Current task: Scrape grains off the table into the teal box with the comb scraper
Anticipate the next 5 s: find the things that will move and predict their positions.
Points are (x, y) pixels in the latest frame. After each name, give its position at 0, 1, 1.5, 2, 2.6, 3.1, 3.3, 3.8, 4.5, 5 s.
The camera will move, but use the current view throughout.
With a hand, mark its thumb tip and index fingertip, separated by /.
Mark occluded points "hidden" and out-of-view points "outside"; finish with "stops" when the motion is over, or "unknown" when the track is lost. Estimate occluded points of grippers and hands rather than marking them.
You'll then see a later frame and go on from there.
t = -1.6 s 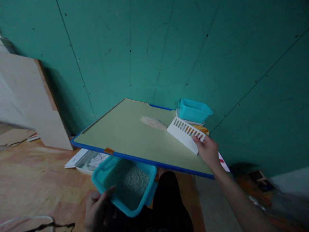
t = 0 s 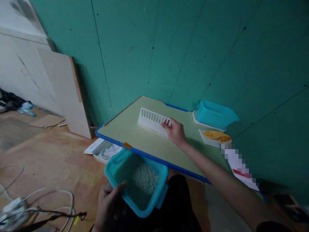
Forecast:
white slotted comb scraper: (154, 122) (186, 131) (173, 141) (171, 144) (169, 147) (169, 134) (161, 137) (162, 135) (158, 132) (149, 140)
teal box with grains: (137, 180) (141, 181) (145, 180) (142, 178) (142, 177) (134, 170) (134, 170) (132, 170) (126, 167) (125, 167)
left hand: (126, 180)/(116, 206) (130, 181)/(122, 207) (134, 180)/(126, 205) (131, 177)/(124, 203) (131, 176)/(124, 201) (125, 170)/(118, 191) (124, 170)/(118, 192) (123, 169)/(118, 191) (116, 167)/(109, 189) (116, 167)/(110, 188)
right hand: (162, 123)/(164, 125) (194, 134)/(195, 137) (182, 147)/(183, 152) unknown

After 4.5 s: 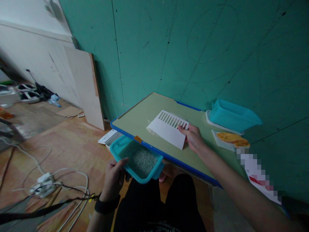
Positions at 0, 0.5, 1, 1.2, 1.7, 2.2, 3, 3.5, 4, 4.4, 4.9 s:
white slotted comb scraper: (168, 129) (160, 136) (172, 114) (167, 114) (152, 127) (148, 132) (202, 131) (221, 142) (201, 128) (186, 118) (175, 120)
teal box with grains: (137, 159) (137, 158) (135, 158) (135, 158) (132, 157) (133, 156) (139, 163) (144, 166) stops
left hand: (128, 157)/(121, 176) (128, 157)/(123, 175) (126, 157)/(119, 175) (125, 156)/(118, 174) (124, 156)/(119, 174) (125, 157)/(118, 176) (132, 162)/(126, 181) (136, 165)/(129, 184) unknown
right hand: (177, 126)/(178, 127) (169, 133)/(171, 134) (178, 113)/(181, 114) (172, 113)/(175, 114) (160, 123)/(163, 124) (157, 127)/(159, 128) (205, 134)/(205, 132) (232, 147)/(232, 147) (209, 132)/(210, 136) (193, 120)/(194, 124) (182, 126)/(181, 128)

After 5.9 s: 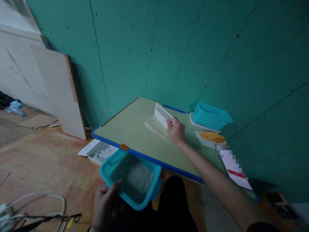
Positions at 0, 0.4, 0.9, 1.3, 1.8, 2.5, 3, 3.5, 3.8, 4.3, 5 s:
white slotted comb scraper: (163, 116) (156, 114) (151, 123) (142, 125) (178, 131) (180, 140) (183, 144) (161, 150) (183, 142) (159, 138) (159, 140)
teal box with grains: (131, 177) (131, 178) (132, 179) (135, 181) (141, 184) (148, 186) (143, 181) (138, 180) (131, 177) (128, 174) (126, 173)
left hand: (121, 178)/(113, 202) (122, 179)/(114, 204) (121, 180)/(115, 206) (125, 180)/(116, 207) (131, 183)/(123, 211) (140, 185)/(131, 213) (134, 182)/(126, 209) (128, 180)/(120, 206) (122, 179)/(113, 203) (118, 174)/(111, 199) (115, 174)/(108, 198)
right hand: (168, 121)/(169, 123) (162, 116)/(163, 118) (158, 125)/(159, 127) (151, 127)/(152, 129) (186, 134)/(187, 137) (191, 146)/(191, 148) (192, 143)/(191, 143) (171, 146)/(172, 147) (191, 140)/(192, 140) (167, 135)/(169, 135) (169, 137)/(170, 136)

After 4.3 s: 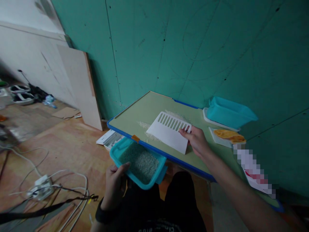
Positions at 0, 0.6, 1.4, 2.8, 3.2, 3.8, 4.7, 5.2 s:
white slotted comb scraper: (169, 131) (169, 133) (169, 128) (178, 121) (174, 127) (155, 134) (166, 129) (153, 134)
teal box with grains: (139, 162) (137, 162) (136, 160) hidden hidden (133, 157) (128, 156) (129, 157)
right hand: (178, 129)/(180, 130) (180, 131)/(181, 130) (177, 126)/(179, 126) (184, 119)/(187, 120) (180, 126)/(183, 126) (163, 131)/(165, 132) (171, 126)/(175, 127) (162, 129)/(164, 129)

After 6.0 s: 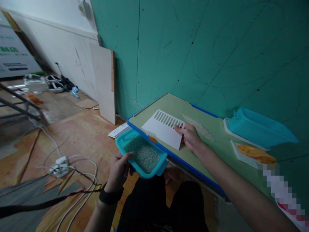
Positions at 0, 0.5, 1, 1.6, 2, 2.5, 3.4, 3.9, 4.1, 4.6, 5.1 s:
white slotted comb scraper: (164, 128) (168, 130) (185, 133) (244, 155) (225, 139) (204, 124) (185, 123) (192, 114) (188, 114) (194, 122) (251, 156)
teal box with grains: (141, 153) (143, 154) (146, 159) (165, 173) (166, 169) (166, 166) stops
left hand: (134, 152)/(127, 169) (135, 153)/(128, 171) (138, 158)/(131, 177) (157, 171)/(150, 189) (161, 168)/(156, 181) (162, 162)/(157, 173) (167, 165)/(160, 164) (165, 164)/(160, 165) (165, 164)/(160, 164) (164, 164)/(160, 167) (165, 164)/(160, 164)
right hand: (173, 126)/(175, 127) (177, 128)/(179, 129) (198, 135)/(198, 135) (257, 162)/(257, 166) (235, 144)/(236, 149) (212, 128)/(212, 131) (195, 130)/(193, 130) (198, 117)/(197, 119) (195, 119)/(194, 121) (205, 129)/(204, 131) (265, 165)/(262, 166)

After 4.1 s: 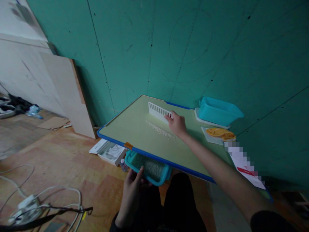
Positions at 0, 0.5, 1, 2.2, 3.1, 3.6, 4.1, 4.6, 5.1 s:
white slotted comb scraper: (160, 113) (163, 120) (213, 137) (161, 127) (198, 141) (183, 145) (170, 149) (184, 139) (159, 142)
teal box with grains: (148, 167) (148, 167) (148, 167) (149, 166) (146, 172) (147, 179) (144, 176) (140, 174) (136, 172)
left hand: (145, 167)/(142, 168) (144, 167)/(142, 172) (144, 167)/(142, 168) (149, 169)/(144, 168) (140, 174)/(138, 171) (140, 184)/(138, 185) (136, 179)/(135, 181) unknown
right hand: (166, 116)/(167, 118) (173, 124)/(174, 126) (222, 142)/(222, 143) (170, 131)/(170, 132) (208, 143)/(208, 144) (193, 143)/(192, 143) (183, 145)/(182, 145) (193, 138)/(193, 138) (169, 139)/(170, 138)

